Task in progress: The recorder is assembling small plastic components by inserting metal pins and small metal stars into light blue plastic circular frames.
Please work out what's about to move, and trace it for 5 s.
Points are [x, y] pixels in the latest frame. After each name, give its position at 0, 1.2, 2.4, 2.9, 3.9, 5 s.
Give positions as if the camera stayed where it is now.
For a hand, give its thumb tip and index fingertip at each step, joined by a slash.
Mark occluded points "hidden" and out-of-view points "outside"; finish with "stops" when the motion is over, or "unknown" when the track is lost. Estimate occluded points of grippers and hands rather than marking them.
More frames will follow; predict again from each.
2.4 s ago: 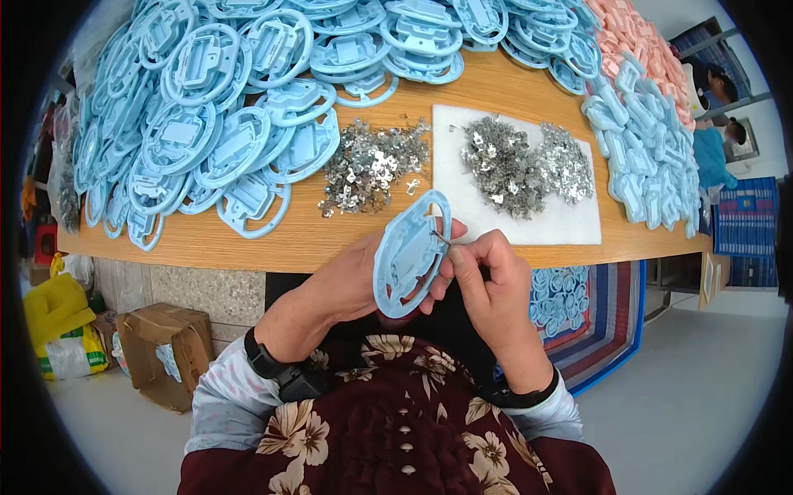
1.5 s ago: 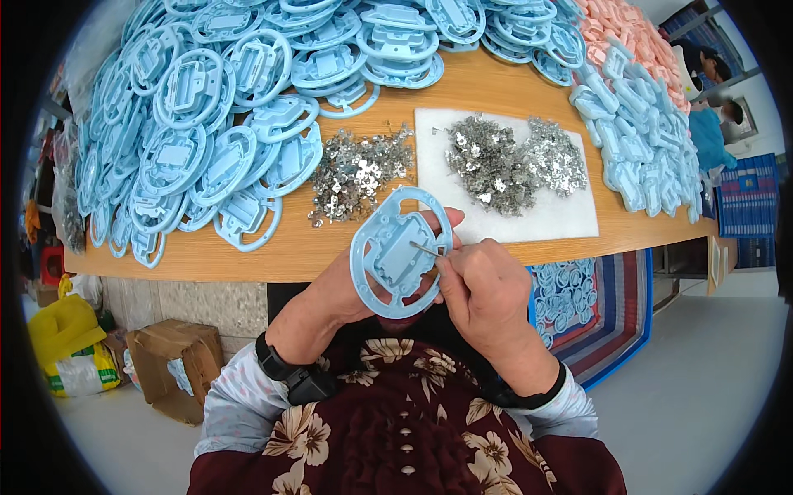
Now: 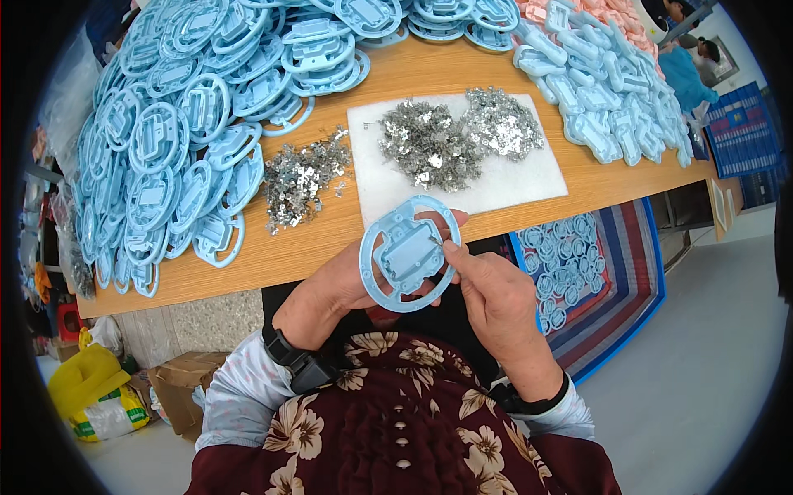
light blue plastic circular frame: hidden [345, 59] [362, 222] [374, 262] [371, 229] [376, 252]
thin metal pin tool: [439, 244] [616, 293] [523, 176] [510, 175] [475, 173] [441, 233]
small metal piece: hidden hidden hidden hidden [446, 205] [414, 248]
left hand: [427, 232]/[456, 216] [362, 65]/[359, 48] [333, 188]/[353, 177] [361, 224]/[378, 225] [371, 231]/[366, 192] [382, 242]/[392, 220]
right hand: [461, 275]/[449, 245] [610, 293]/[604, 294] [524, 181]/[525, 169] [514, 177]/[511, 166] [453, 204]/[453, 204] [420, 255]/[421, 255]

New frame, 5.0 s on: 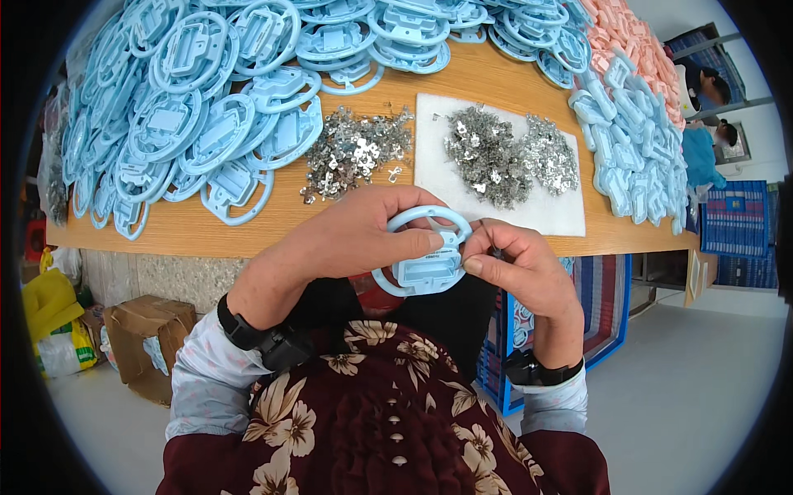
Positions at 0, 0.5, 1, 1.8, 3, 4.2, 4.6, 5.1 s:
light blue plastic circular frame: [421, 251] [423, 226] [422, 227] [436, 206] [423, 238] stops
thin metal pin tool: [493, 250] [505, 236] [492, 237] hidden hidden [434, 245] [459, 230] hidden
small metal piece: [462, 257] [466, 225] [457, 223] [475, 217] hidden hidden hidden hidden
left hand: [436, 244]/[441, 223] [416, 206]/[425, 188] [410, 207]/[419, 195] [419, 209]/[419, 165] [411, 205]/[422, 196] stops
right hand: [469, 265]/[467, 265] [475, 227]/[478, 229] [461, 227]/[466, 228] [481, 216]/[473, 217] [440, 219]/[448, 212] [447, 254]/[439, 218] [461, 240]/[456, 207] [464, 249]/[451, 218]

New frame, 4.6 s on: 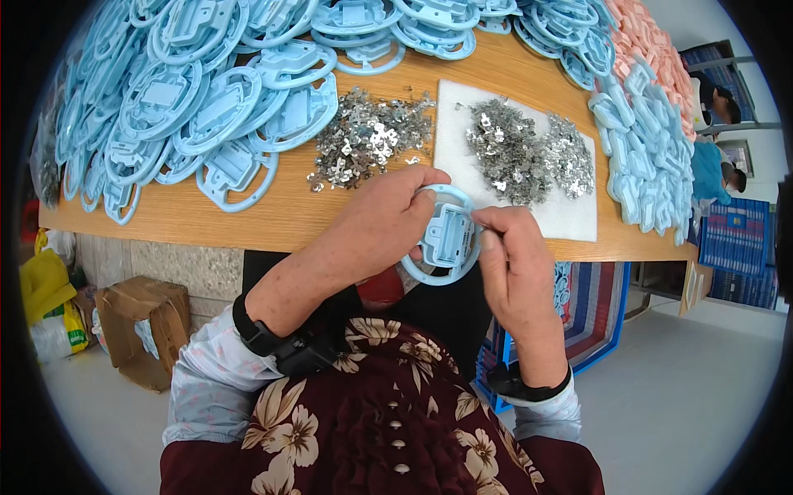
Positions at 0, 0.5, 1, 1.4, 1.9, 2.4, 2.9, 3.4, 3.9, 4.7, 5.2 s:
light blue plastic circular frame: [439, 234] [438, 234] [440, 234] [440, 233] [439, 234] [449, 233] [425, 233] [423, 229] [421, 240] [365, 269] [395, 263]
thin metal pin tool: [478, 229] hidden hidden hidden hidden [512, 217] [487, 210] [451, 228] [451, 226] [410, 161] [446, 182]
left hand: [430, 196]/[441, 191] [432, 193]/[442, 189] [439, 227]/[438, 185] [441, 227]/[442, 188] [440, 224]/[442, 182] [438, 225]/[451, 187] [431, 210]/[461, 197] [435, 214]/[461, 193] [439, 234]/[461, 213] [331, 249]/[366, 198] [407, 207]/[412, 218]
right hand: [479, 239]/[477, 205] [480, 248]/[470, 215] [482, 242]/[470, 213] [484, 245]/[472, 211] [491, 242]/[473, 214] [498, 225]/[491, 211] [497, 230]/[493, 215] [460, 239]/[466, 213] [463, 241]/[468, 230] [418, 172]/[425, 161] [434, 218]/[436, 201]

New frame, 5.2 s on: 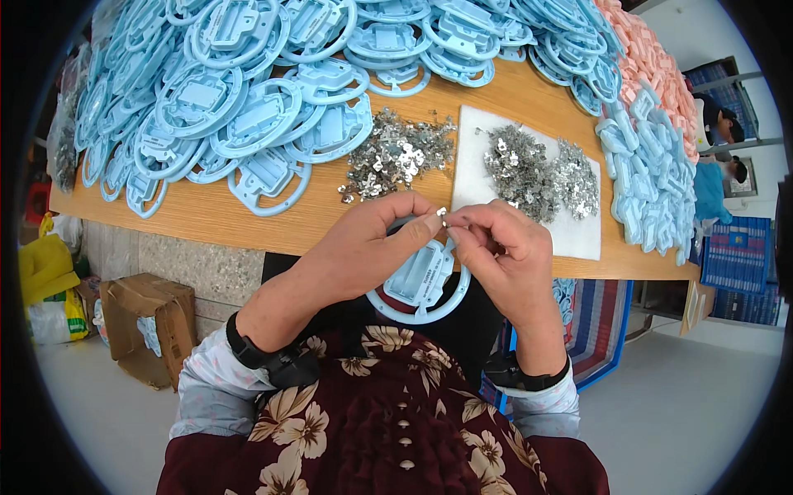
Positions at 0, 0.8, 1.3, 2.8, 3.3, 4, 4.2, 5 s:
light blue plastic circular frame: [419, 272] [444, 214] [401, 236] [460, 274] [452, 261] [448, 253] stops
thin metal pin tool: [466, 201] [517, 238] [443, 202] hidden hidden [473, 248] [503, 232] [498, 226]
small metal piece: [442, 214] [480, 249] hidden hidden hidden hidden hidden hidden
left hand: [433, 222]/[436, 232] [433, 195]/[433, 159] [387, 218]/[397, 178] [488, 251]/[478, 249] [466, 222]/[472, 226] [446, 207]/[459, 206] [446, 208]/[462, 205] [444, 206]/[455, 196]
right hand: [457, 233]/[459, 217] [485, 256]/[482, 254] [456, 206]/[459, 202] [497, 241]/[500, 240] [501, 235]/[500, 237] [476, 245]/[480, 238] [491, 243]/[499, 228] [488, 263]/[484, 233]

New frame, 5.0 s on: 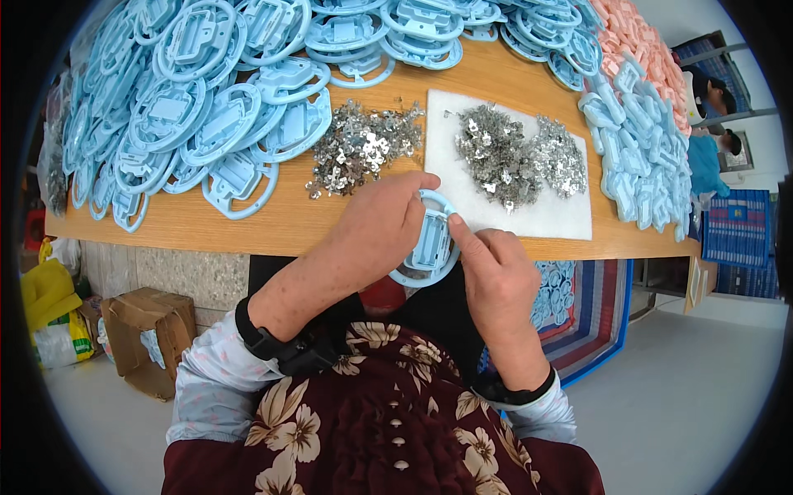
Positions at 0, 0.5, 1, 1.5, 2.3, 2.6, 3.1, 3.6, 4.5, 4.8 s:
light blue plastic circular frame: [425, 239] [430, 239] [444, 247] [401, 217] [410, 226] [408, 232] [322, 208] [354, 241] [416, 234] [427, 223]
thin metal pin tool: [474, 210] [471, 206] [494, 206] [439, 222] [433, 223] [433, 226] [439, 201] [426, 184] [513, 209] [505, 207]
small metal piece: hidden hidden hidden hidden hidden hidden hidden hidden [465, 223] [460, 208]
left hand: [414, 193]/[427, 183] [417, 197]/[437, 188] [425, 223]/[444, 189] [416, 194]/[446, 206] [421, 213]/[457, 210] [426, 224]/[458, 213] [272, 173]/[330, 141] [322, 206]/[351, 177] [417, 245]/[423, 194] [430, 219]/[426, 183]
right hand: [468, 249]/[458, 218] [473, 225]/[468, 209] [485, 219]/[468, 212] [456, 227]/[452, 232] [444, 232]/[444, 246] [446, 231]/[443, 247] [445, 217]/[449, 215] [430, 190]/[434, 185] [474, 233]/[469, 227] [465, 214]/[465, 210]

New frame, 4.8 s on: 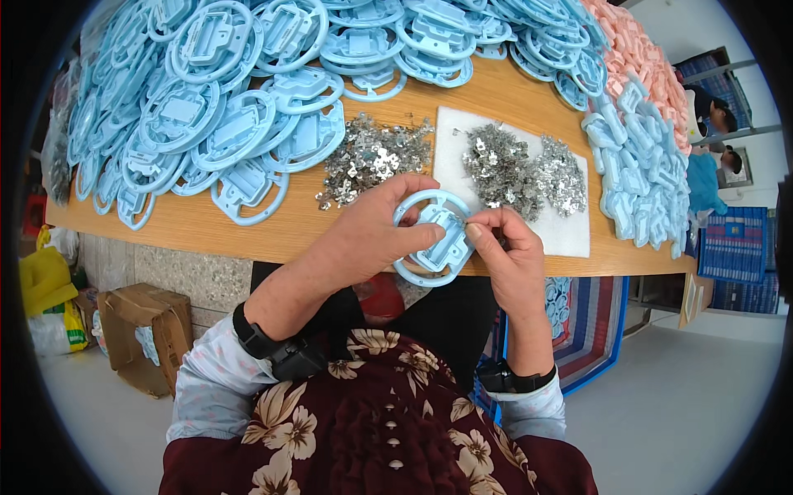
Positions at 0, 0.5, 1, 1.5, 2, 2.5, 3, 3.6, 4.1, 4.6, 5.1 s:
light blue plastic circular frame: [432, 238] [428, 245] [434, 243] [433, 241] [440, 244] [440, 240] [414, 232] [408, 229] [423, 262] [561, 302] hidden
light blue plastic circular frame: [234, 130] [234, 130] [234, 130] [234, 130] [234, 130] [234, 130] [234, 130] [234, 130] [234, 130] [234, 130] [234, 105]
thin metal pin tool: [508, 226] [495, 222] [483, 218] [490, 222] [498, 226] [505, 230] [489, 225] [500, 231] [509, 236] [602, 326] [599, 253]
left hand: [436, 234]/[432, 198] [443, 232]/[434, 201] [438, 232]/[431, 199] [439, 232]/[432, 202] [440, 234]/[435, 205] [443, 230]/[442, 199] [432, 220]/[453, 209] [433, 214]/[459, 205] [447, 245]/[488, 274] [332, 188]/[333, 160] [230, 122]/[230, 96]
right hand: [470, 230]/[469, 226] [467, 232]/[470, 227] [480, 236]/[481, 217] [479, 257]/[468, 220] [492, 247]/[479, 228] [495, 229]/[489, 219] [493, 247]/[490, 228] [446, 255]/[438, 235] [491, 258]/[483, 241] [596, 320]/[590, 320] [591, 263]/[578, 251]

